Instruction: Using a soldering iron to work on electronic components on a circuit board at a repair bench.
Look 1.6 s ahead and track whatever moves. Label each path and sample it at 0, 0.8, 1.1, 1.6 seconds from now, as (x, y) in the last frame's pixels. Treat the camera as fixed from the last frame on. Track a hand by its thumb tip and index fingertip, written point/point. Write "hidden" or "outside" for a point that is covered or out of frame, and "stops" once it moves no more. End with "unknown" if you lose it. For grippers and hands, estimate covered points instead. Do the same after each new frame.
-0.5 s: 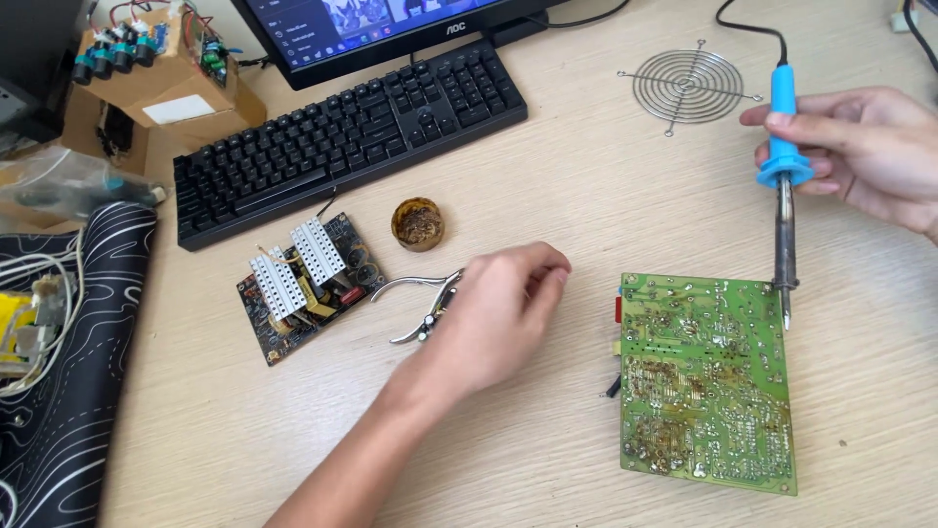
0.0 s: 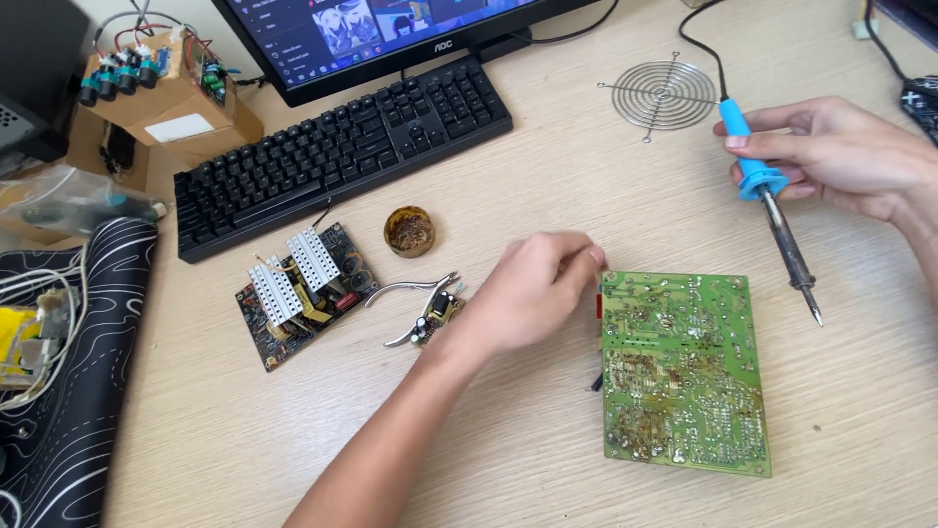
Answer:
green circuit board: (683, 373) (692, 363) (700, 378) (251, 440)
blue-handled soldering iron: (765, 198) (774, 192) (762, 199) (737, 216)
left hand: (597, 252)/(584, 282) (624, 302)/(622, 295) (664, 323)/(655, 317) (149, 422)/(151, 394)
right hand: (727, 145)/(710, 140) (740, 142)/(716, 134) (729, 149)/(711, 145) (702, 166)/(688, 166)

